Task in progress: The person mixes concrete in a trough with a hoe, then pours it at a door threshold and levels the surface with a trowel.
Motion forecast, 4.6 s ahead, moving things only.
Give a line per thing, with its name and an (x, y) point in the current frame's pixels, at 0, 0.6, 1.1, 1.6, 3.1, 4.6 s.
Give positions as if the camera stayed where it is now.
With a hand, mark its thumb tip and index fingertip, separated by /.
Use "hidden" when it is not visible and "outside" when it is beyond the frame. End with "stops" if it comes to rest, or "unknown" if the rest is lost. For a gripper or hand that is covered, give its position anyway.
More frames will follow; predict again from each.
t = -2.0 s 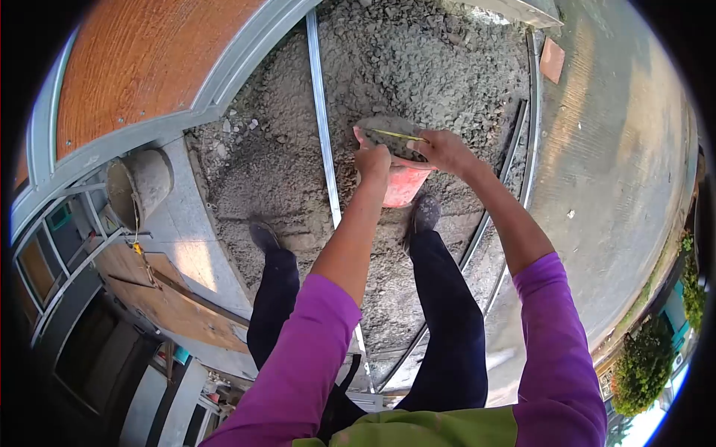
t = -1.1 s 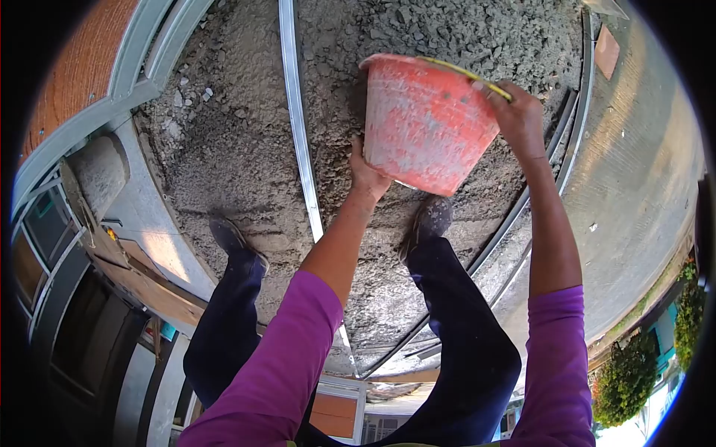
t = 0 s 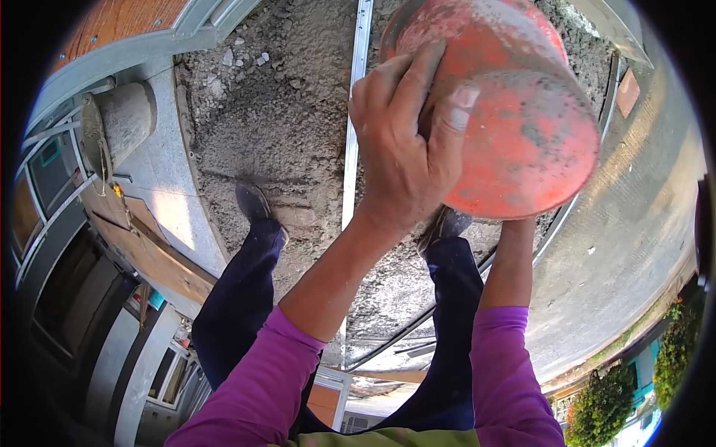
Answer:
red bucket with yellow handle: (492, 106) (514, 223) (230, 343) (56, 354) (90, 286) (161, 352)
left hand: (474, 101)/(446, 53) (341, 217)/(395, 211) (172, 307)/(192, 289) (172, 365)/(180, 358) (205, 377)/(207, 373) (217, 385)/(217, 382)

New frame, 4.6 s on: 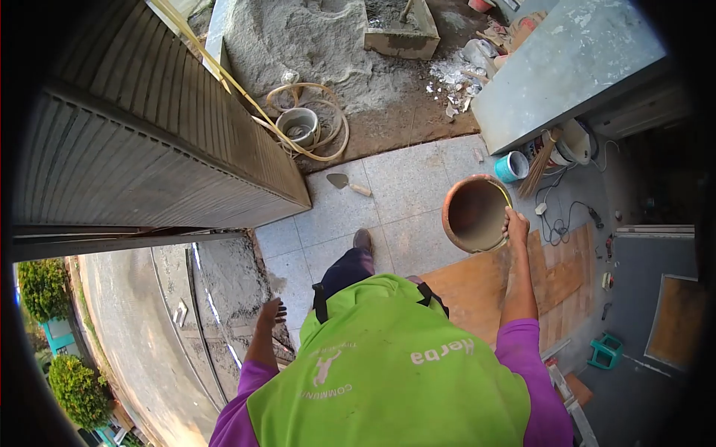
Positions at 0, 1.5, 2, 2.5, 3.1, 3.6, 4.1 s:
red bucket with yellow handle: (477, 213) (422, 61) (412, 57) stops
left hand: (279, 298)/(283, 303) (360, 82)/(361, 92) (388, 35)/(390, 43) (411, 29)/(411, 37) outside outside outside/(421, 2)
right hand: (509, 208)/(509, 217) (422, 40)/(425, 45) (414, 41)/(415, 44) (421, 51)/(415, 53) outside (409, 3)/(410, 5) outside

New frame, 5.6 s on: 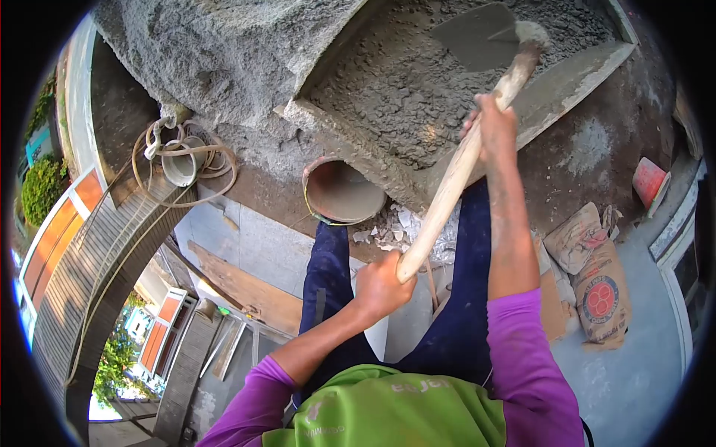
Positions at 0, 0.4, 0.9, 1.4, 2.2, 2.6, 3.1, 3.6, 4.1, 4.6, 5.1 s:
hoe with wooden handle: (483, 123) (402, 125) (541, 98) (426, 173) (453, 66) (411, 177) (463, 33) (409, 184) (440, 30) (384, 144) (448, 45)
left hand: (411, 271)/(397, 267) (381, 266)/(370, 262) (482, 239)/(470, 230) (378, 290)/(368, 283) (396, 197)/(383, 190) (380, 331)/(367, 326) (390, 146)/(378, 140) (359, 326)/(348, 320) (361, 145)/(351, 140) (370, 292)/(359, 290) (373, 162)/(363, 152)
right hand: (478, 97)/(482, 103) (392, 103)/(395, 108) (540, 64)/(540, 70) (422, 142)/(423, 145) (443, 36)/(446, 41) (401, 151)/(401, 157) outside/(461, 5) (403, 156)/(405, 162) (441, 4)/(443, 8) (371, 118)/(373, 122) (451, 8)/(452, 14)

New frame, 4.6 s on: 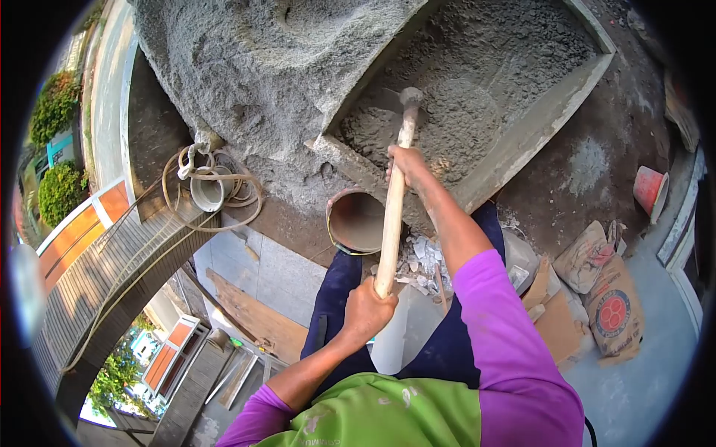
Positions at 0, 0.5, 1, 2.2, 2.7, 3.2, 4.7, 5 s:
hoe with wooden handle: (399, 173) (441, 86) (382, 162) (418, 201) (399, 119) (451, 196) (462, 212) (407, 280)
left hand: (388, 294)/(379, 293) (391, 180)/(383, 174) (374, 278)/(366, 278) (417, 326)/(402, 323) (360, 222)/(353, 221) (404, 331)/(394, 323) (483, 358)/(456, 339) (360, 446)/(354, 414)
right hand: (388, 151)/(389, 155) (448, 54)/(449, 59) (375, 144)/(377, 147) (406, 182)/(408, 186) (399, 94)/(401, 98) (443, 176)/(448, 177) (454, 164)/(462, 168) (430, 202)/(438, 207)

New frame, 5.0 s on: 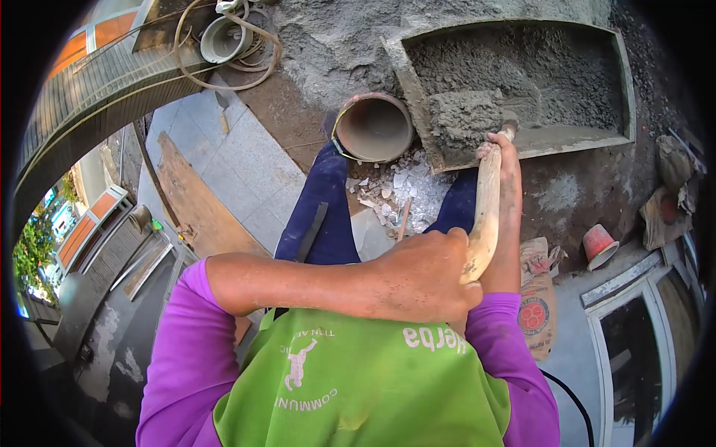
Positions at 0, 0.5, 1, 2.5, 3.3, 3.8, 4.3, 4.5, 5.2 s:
hoe with wooden handle: (491, 165) (352, 160) (430, 155) (525, 146) (352, 167) (450, 154) (563, 123) (529, 136) (509, 147)
left hand: (470, 288)/(445, 261) (248, 219)/(251, 208) (296, 230)/(301, 211) (561, 222)/(533, 215) (244, 227)/(249, 217) (314, 227)/(321, 208) (523, 163)/(515, 155) (487, 186)/(479, 177) (537, 220)/(514, 213)
right hand: (489, 133)/(492, 139) (350, 149)/(350, 151) (437, 140)/(433, 143) (503, 122)/(505, 126) (351, 155)/(351, 156) (456, 140)/(453, 142) (565, 109)/(564, 112) (529, 120)/(527, 123) (488, 128)/(489, 131)

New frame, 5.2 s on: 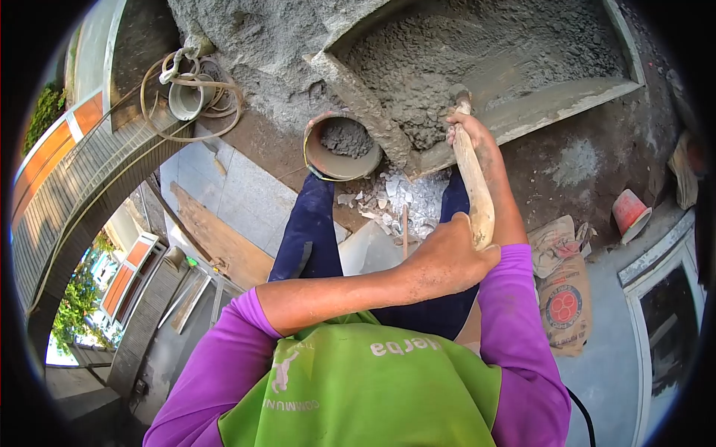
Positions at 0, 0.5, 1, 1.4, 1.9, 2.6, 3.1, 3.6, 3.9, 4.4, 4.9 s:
hoe with wooden handle: (463, 143) (449, 173) (318, 193) (404, 153) (457, 76) (459, 127) (379, 205) (322, 196) (414, 156) (499, 64) (453, 60)
left hand: (489, 253)/(463, 242) (360, 354)/(349, 319) (237, 267)/(240, 259) (283, 268)/(285, 251) (415, 165)/(404, 156) (467, 248)/(440, 236) (250, 365)/(254, 339) (234, 274)/(236, 263) (269, 275)/(268, 256) (551, 114)/(526, 114) (219, 186)/(221, 185)
right hand: (448, 118)/(451, 121) (443, 128)/(448, 135) (287, 192)/(290, 192) (384, 125)/(384, 131) (448, 50)/(451, 55) (443, 101)/(447, 106) (384, 162)/(388, 172) (289, 195)/(292, 197) (411, 132)/(408, 135) (511, 197)/(507, 196) (442, 317)/(441, 318)

